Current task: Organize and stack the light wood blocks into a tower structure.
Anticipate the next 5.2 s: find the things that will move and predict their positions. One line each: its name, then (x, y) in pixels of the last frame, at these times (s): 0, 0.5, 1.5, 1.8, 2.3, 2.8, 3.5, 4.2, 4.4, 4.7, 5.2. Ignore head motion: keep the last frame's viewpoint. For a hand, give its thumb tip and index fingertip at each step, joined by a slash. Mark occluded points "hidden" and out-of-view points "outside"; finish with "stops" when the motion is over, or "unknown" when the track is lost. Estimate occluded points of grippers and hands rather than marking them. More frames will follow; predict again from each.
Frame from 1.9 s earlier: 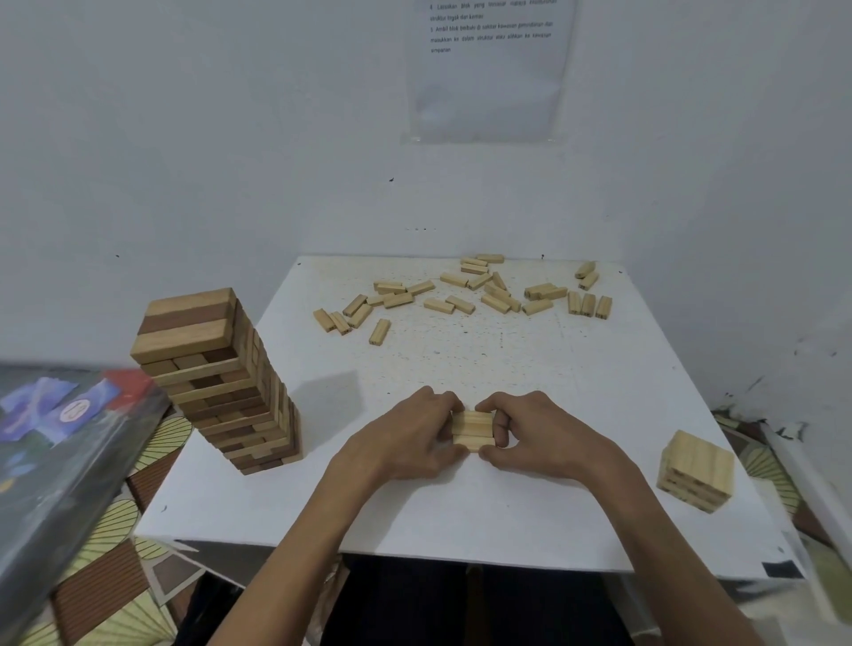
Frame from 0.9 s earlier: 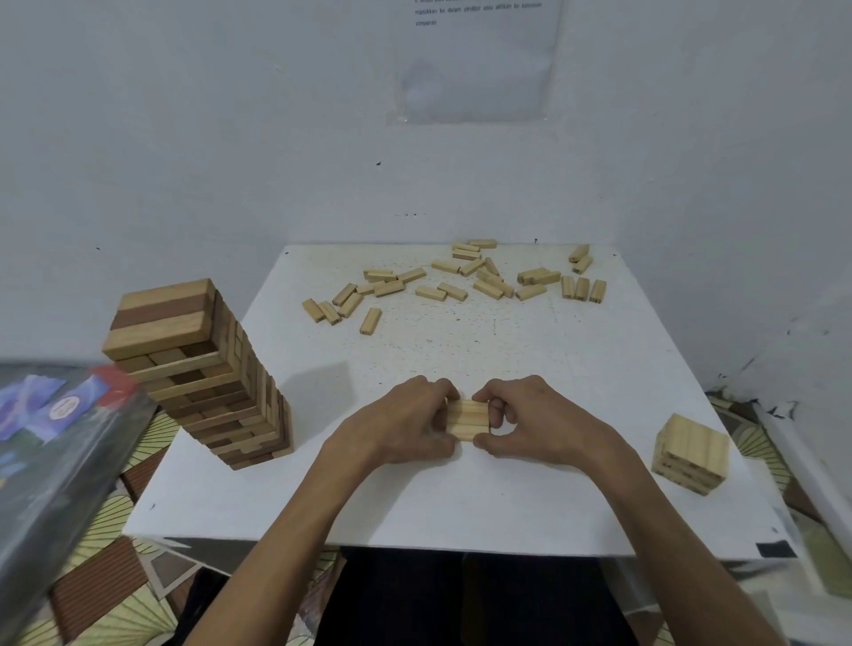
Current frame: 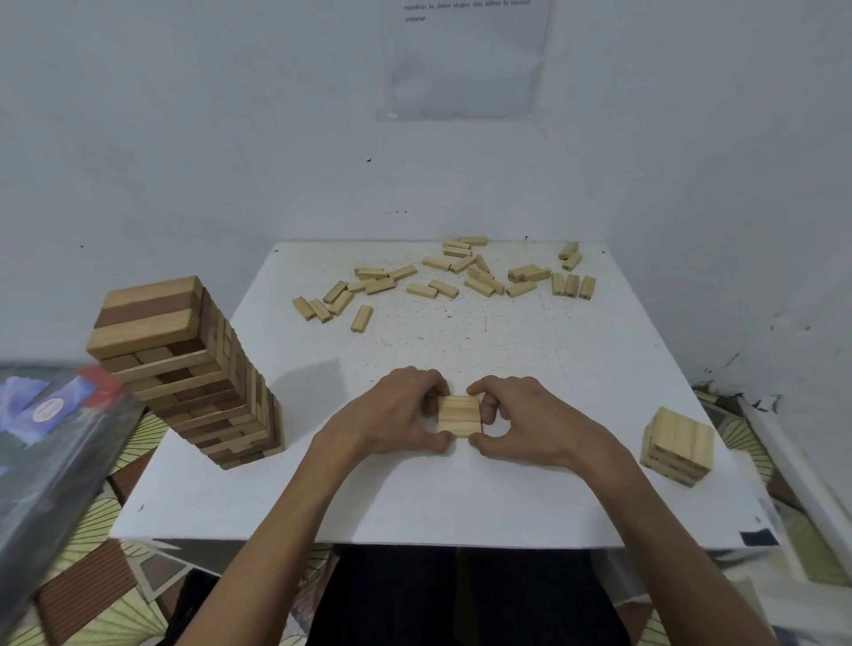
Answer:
row of three light wood blocks: (459, 416) (510, 405) (690, 423) (684, 428) (685, 432) (685, 434) (684, 435) (683, 437) (685, 435) stops
left hand: (451, 437)/(444, 405) (501, 428)/(500, 382) (663, 428)/(675, 388) (665, 435)/(672, 394) (670, 439)/(675, 397) (668, 442)/(672, 399) (669, 444)/(673, 400) (665, 448)/(675, 396) (667, 440)/(674, 388) (606, 401)/(611, 373) (405, 351)/(387, 326)
right hand: (469, 435)/(467, 397) (521, 437)/(526, 389) (707, 454)/(717, 405) (701, 458)/(713, 405) (700, 465)/(717, 412) (696, 467)/(716, 413) (690, 469)/(715, 415) (684, 467)/(704, 410) (694, 461)/(713, 405) (694, 436)/(715, 383) (476, 365)/(475, 341)

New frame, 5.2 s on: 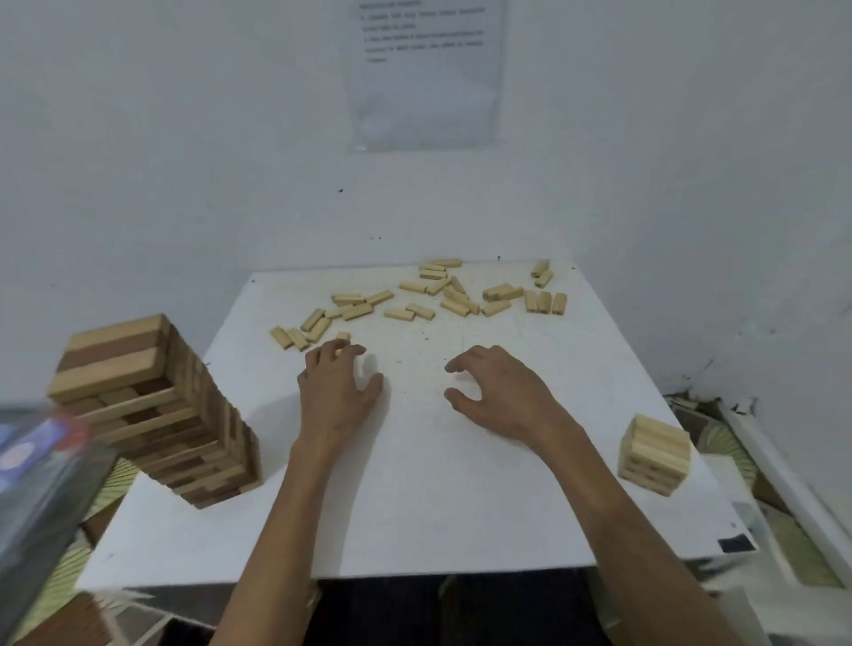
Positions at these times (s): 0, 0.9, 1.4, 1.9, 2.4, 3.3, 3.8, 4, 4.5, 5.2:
light wood block: (342, 338) (358, 347) (390, 446) (400, 456) (424, 462) (434, 465) (432, 465) (431, 465) (432, 465) (573, 432)
pair of light wood blocks: (409, 313) (401, 326) (458, 460) (455, 469) (448, 468) (456, 467) (456, 466) (453, 466) (455, 466) (601, 440)
left hand: (379, 376)/(361, 351) (360, 348)/(359, 324) (398, 446)/(389, 432) (399, 484)/(396, 448) (413, 493)/(424, 455) (446, 491)/(449, 445) (439, 493)/(433, 435) (447, 491)/(439, 441) (451, 492)/(443, 447) (590, 463)/(583, 410)
right hand: (448, 386)/(447, 362) (395, 332)/(409, 316) (451, 476)/(448, 422) (465, 484)/(456, 449) (468, 468)/(440, 433) (456, 493)/(451, 447) (462, 491)/(456, 432) (458, 490)/(451, 440) (455, 495)/(454, 448) (597, 472)/(599, 417)

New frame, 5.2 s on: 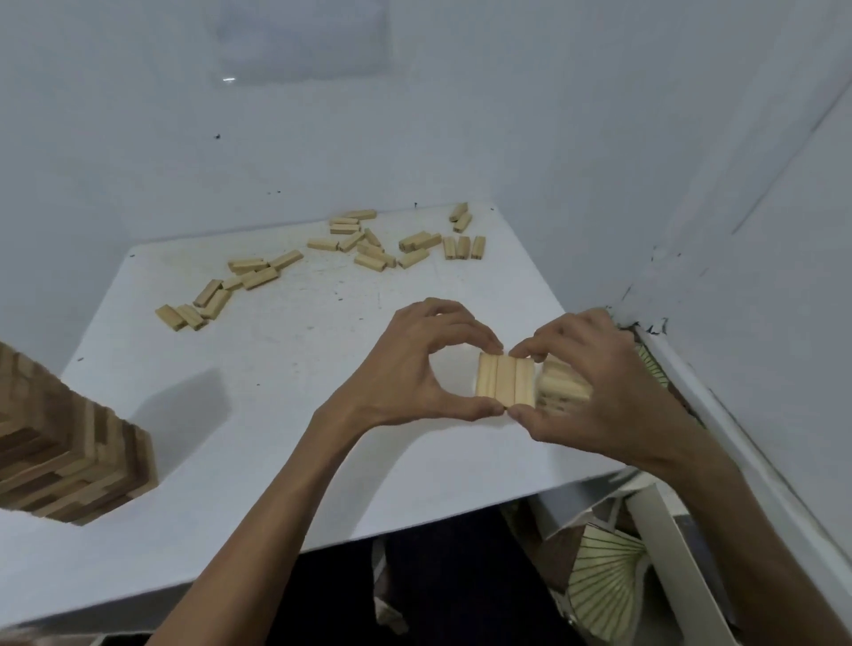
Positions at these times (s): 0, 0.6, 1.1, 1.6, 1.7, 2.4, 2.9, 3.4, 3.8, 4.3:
light wood block: (487, 377) (557, 359) (559, 360) (557, 362) stops
pair of light wood blocks: (515, 381) (585, 365) (585, 366) (584, 368) stops
left hand: (503, 406)/(498, 353) (570, 380)/(569, 338) (569, 382)/(570, 339) (567, 385)/(569, 343) (567, 385)/(569, 344) (565, 391)/(573, 332) (552, 394)/(565, 339) (558, 393)/(564, 343) (566, 392)/(566, 347) (565, 391)/(567, 343)
right hand: (512, 414)/(513, 358) (583, 392)/(583, 346) (584, 390)/(585, 344) (581, 391)/(581, 346) (581, 390)/(581, 347) (581, 399)/(585, 339) (584, 400)/(587, 345) stops

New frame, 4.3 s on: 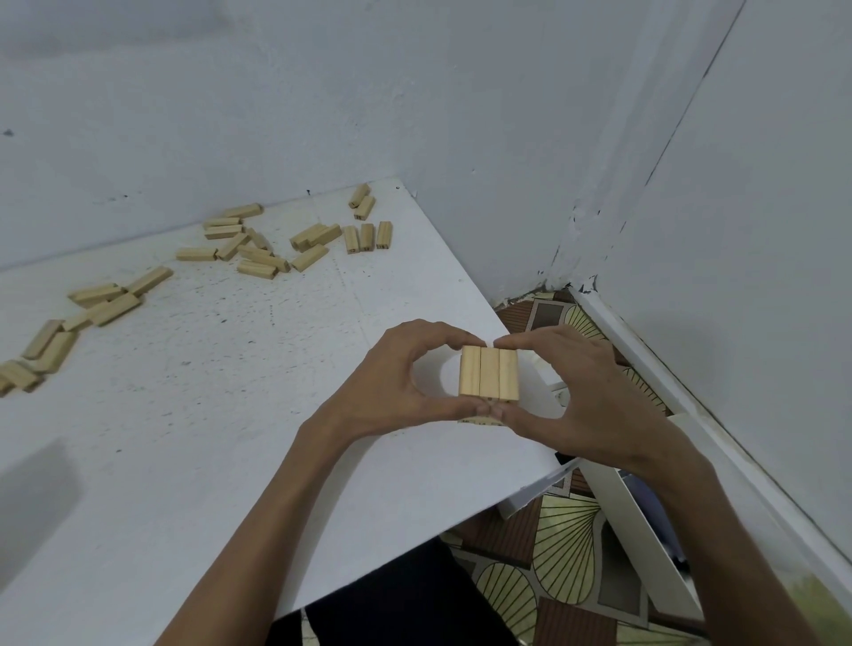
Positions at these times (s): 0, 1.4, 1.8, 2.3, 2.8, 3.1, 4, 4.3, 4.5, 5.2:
light wood block: (310, 257) (310, 257) (310, 265) (302, 316) (304, 473) (285, 478) (254, 470) (246, 467) (246, 474) (267, 502)
pair of light wood blocks: (260, 265) (260, 265) (268, 264) (230, 316) (225, 450) (223, 458) (211, 465) (207, 471) (218, 471) (246, 491)
left hand: (482, 399)/(480, 340) (252, 308)/(239, 274) (255, 272)/(264, 258) (236, 315)/(234, 277) (228, 445)/(230, 426) (179, 438)/(190, 417) (180, 453)/(199, 460) (233, 498)/(202, 448) (229, 503)/(217, 449) (248, 523)/(245, 465)
right hand: (500, 407)/(498, 344) (287, 286)/(300, 268) (333, 269)/(305, 254) (303, 322)/(319, 314) (316, 479)/(287, 466) (292, 481)/(268, 446) (246, 470)/(222, 437) (241, 471)/(221, 426) (244, 485)/(211, 430) (266, 517)/(254, 474)

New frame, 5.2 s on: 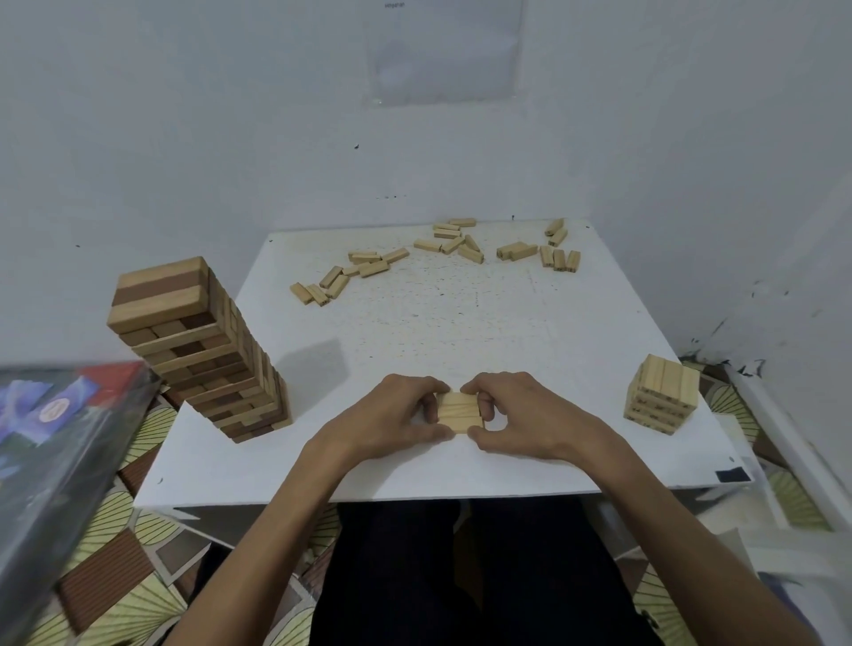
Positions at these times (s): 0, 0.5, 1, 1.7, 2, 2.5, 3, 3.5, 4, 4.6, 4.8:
light wood block: (461, 424) (461, 424) (460, 424) (461, 424) (461, 424) (500, 410) (648, 369) (667, 385) (663, 394) stops
pair of light wood blocks: (458, 406) (461, 405) (461, 404) (461, 406) (460, 404) (502, 388) (649, 349) (671, 366) (666, 374) stops
left hand: (455, 428)/(455, 392) (452, 427)/(453, 395) (457, 429)/(451, 386) (453, 431)/(449, 390) (454, 433)/(448, 394) (486, 419)/(489, 373) (631, 371)/(636, 329) (656, 373)/(654, 342) stops
right hand: (469, 428)/(463, 398) (468, 427)/(462, 389) (470, 426)/(461, 390) (470, 428)/(462, 393) (474, 432)/(470, 394) (518, 427)/(517, 378) (667, 389)/(669, 340) (693, 388)/(699, 354) (685, 396)/(701, 357) stops

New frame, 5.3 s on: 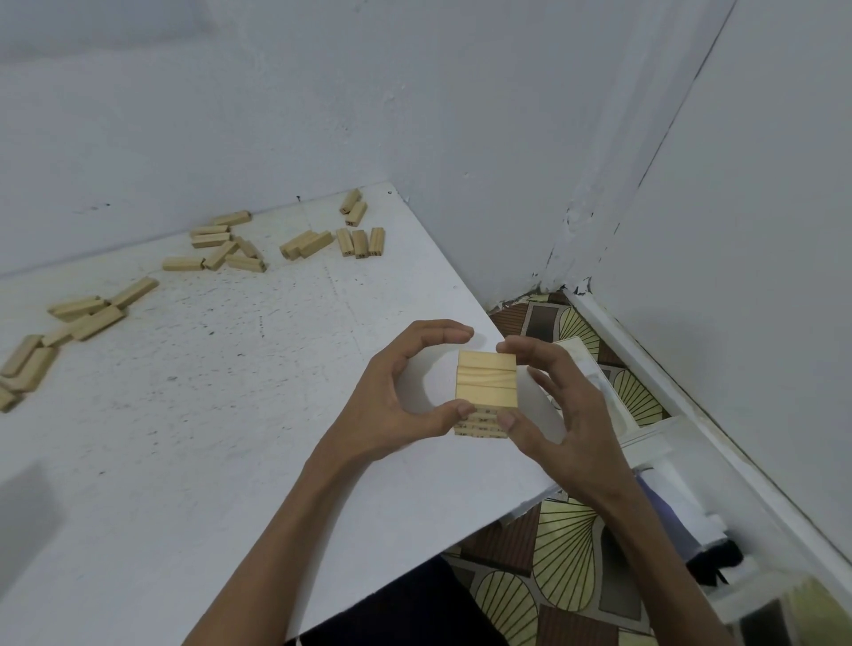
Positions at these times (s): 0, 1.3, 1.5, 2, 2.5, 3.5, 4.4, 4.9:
light wood block: (315, 245) (315, 245) (315, 245) (303, 251) (292, 257) (268, 334) (291, 443) (270, 464)
pair of light wood blocks: (246, 262) (246, 262) (251, 268) (238, 274) (226, 286) (206, 359) (237, 482) (244, 476)
left hand: (467, 391)/(460, 334) (258, 312)/(241, 264) (248, 283)/(247, 249) (224, 265)/(228, 269) (230, 283)/(216, 268) (205, 357)/(207, 344) (247, 529)/(213, 431) (255, 512)/(238, 439)
right hand: (501, 408)/(506, 348) (297, 304)/(303, 282) (320, 262)/(293, 233) (324, 252)/(313, 239) (294, 261)/(292, 232) (252, 338)/(261, 334) (288, 472)/(283, 392) (260, 512)/(238, 443)

